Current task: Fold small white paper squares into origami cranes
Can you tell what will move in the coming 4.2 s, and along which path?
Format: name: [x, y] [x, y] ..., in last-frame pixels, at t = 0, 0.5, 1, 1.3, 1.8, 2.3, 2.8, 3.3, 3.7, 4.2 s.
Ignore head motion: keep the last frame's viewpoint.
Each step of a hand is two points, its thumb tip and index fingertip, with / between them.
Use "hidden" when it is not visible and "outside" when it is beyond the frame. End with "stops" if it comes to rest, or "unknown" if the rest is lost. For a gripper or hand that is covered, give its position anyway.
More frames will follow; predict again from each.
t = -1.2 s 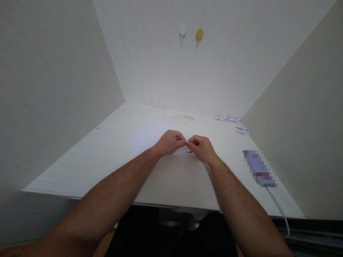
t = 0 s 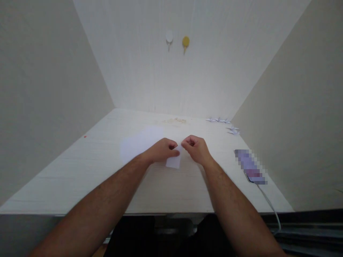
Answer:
small white origami paper: [175, 158] [177, 143] [182, 145] [183, 147] [183, 147] [179, 150] [176, 149] stops
left hand: [179, 153]/[176, 155] [178, 139]/[173, 140] [178, 140]/[176, 133] [181, 144]/[181, 145] [177, 146]/[180, 148] [177, 145]/[176, 147] [176, 144]/[175, 144] [177, 143]/[175, 144] [178, 145]/[177, 147] [178, 144]/[177, 146]
right hand: [183, 143]/[184, 145] [178, 151]/[174, 149] [183, 142]/[182, 142] [184, 140]/[184, 143] [183, 144]/[183, 145] [184, 146]/[179, 145] [182, 147]/[180, 146] [183, 148]/[179, 145] [179, 147]/[181, 150] [180, 146]/[182, 150]

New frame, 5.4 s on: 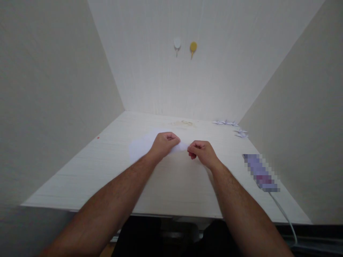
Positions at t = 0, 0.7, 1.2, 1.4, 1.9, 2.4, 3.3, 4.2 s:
left hand: [180, 139]/[178, 142] [182, 143]/[181, 144] [186, 142]/[187, 144] [188, 144]/[188, 144] [187, 143]/[188, 144] [186, 142]/[186, 145] [187, 145]/[187, 144] [189, 146]/[190, 144]
right hand: [189, 148]/[190, 151] [188, 144]/[190, 147] [184, 147]/[185, 141] stops

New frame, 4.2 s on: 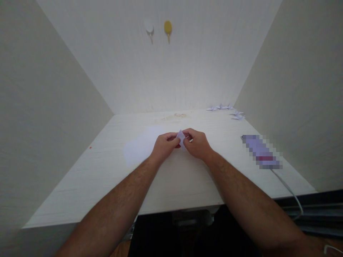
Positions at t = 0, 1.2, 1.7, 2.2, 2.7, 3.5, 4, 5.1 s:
small white origami paper: [181, 138] [183, 140] [178, 139] [177, 140] [174, 139] [177, 137] [177, 138] [184, 143]
left hand: [182, 140]/[184, 136] [182, 140]/[183, 135] [176, 138]/[178, 133] [178, 135]/[174, 131] [176, 136]/[175, 131] [182, 138]/[180, 135] [183, 138]/[183, 136] [185, 145]/[182, 147]
right hand: [187, 140]/[180, 135] [183, 137]/[183, 133] [182, 137]/[181, 136] [183, 141]/[178, 138] [222, 125]/[233, 120] [182, 138]/[182, 134] [183, 138]/[183, 137] [185, 137]/[189, 138]

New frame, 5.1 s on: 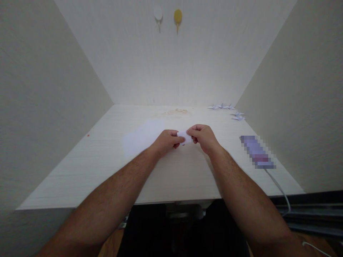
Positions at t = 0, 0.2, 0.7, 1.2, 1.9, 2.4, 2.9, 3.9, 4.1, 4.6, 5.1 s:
small white origami paper: [184, 138] [184, 137] [181, 134] [180, 133] [184, 139] [181, 135] [178, 132] [176, 136] [176, 135] [176, 135] [179, 136]
left hand: [185, 140]/[182, 142] [184, 139]/[179, 142] [181, 136]/[177, 140] [180, 134]/[175, 138] [184, 134]/[181, 139] [179, 130]/[176, 135] [177, 129]/[175, 125] [179, 131]/[179, 126] [178, 130]/[178, 127] [181, 132]/[179, 130] [181, 140]/[183, 129]
right hand: [186, 132]/[189, 133] [186, 132]/[189, 135] [185, 133]/[186, 137] [184, 137]/[187, 141] [185, 131]/[187, 135] [185, 131]/[187, 135] [182, 134]/[182, 130] [185, 136]/[181, 133] [185, 136]/[181, 132] [183, 138]/[178, 133] [184, 140]/[183, 139]

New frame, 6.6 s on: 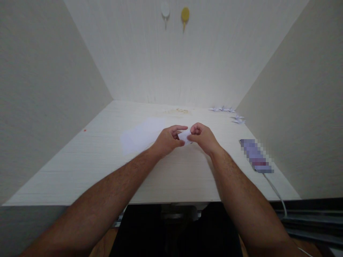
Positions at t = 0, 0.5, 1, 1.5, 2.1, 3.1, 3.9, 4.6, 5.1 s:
small white origami paper: [185, 136] [184, 137] [184, 137] [184, 135] [181, 135] [179, 129] [180, 132] [180, 131] [180, 134]
left hand: [186, 144]/[187, 128] [188, 143]/[187, 132] [189, 145]/[187, 132] [186, 144]/[184, 133] [185, 138]/[181, 140] [179, 126]/[176, 131] [179, 128]/[177, 127] [180, 129]/[178, 129] [182, 128]/[180, 133]
right hand: [187, 137]/[192, 133] [187, 140]/[189, 133] [189, 139]/[190, 132] [187, 135]/[192, 128] [184, 136]/[188, 130] [180, 136]/[184, 130] [187, 130]/[190, 131] [186, 131]/[184, 128] [186, 131]/[183, 130]

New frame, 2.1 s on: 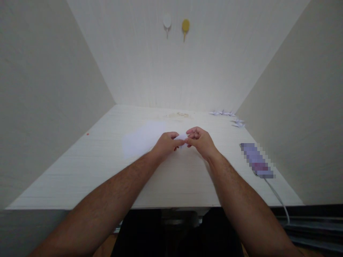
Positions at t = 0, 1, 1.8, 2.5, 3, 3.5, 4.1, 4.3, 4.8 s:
left hand: [186, 142]/[182, 143] [180, 131]/[177, 135] [180, 132]/[177, 131] [181, 133]/[178, 133] [182, 132]/[180, 137] [180, 131]/[179, 134] [181, 132]/[180, 135] stops
right hand: [185, 140]/[188, 134] [180, 140]/[184, 134] [187, 134]/[190, 135] [187, 135]/[185, 132] [186, 135]/[184, 134] [186, 138]/[181, 137] [185, 137]/[185, 135] [183, 140]/[184, 138] [182, 141]/[184, 138]

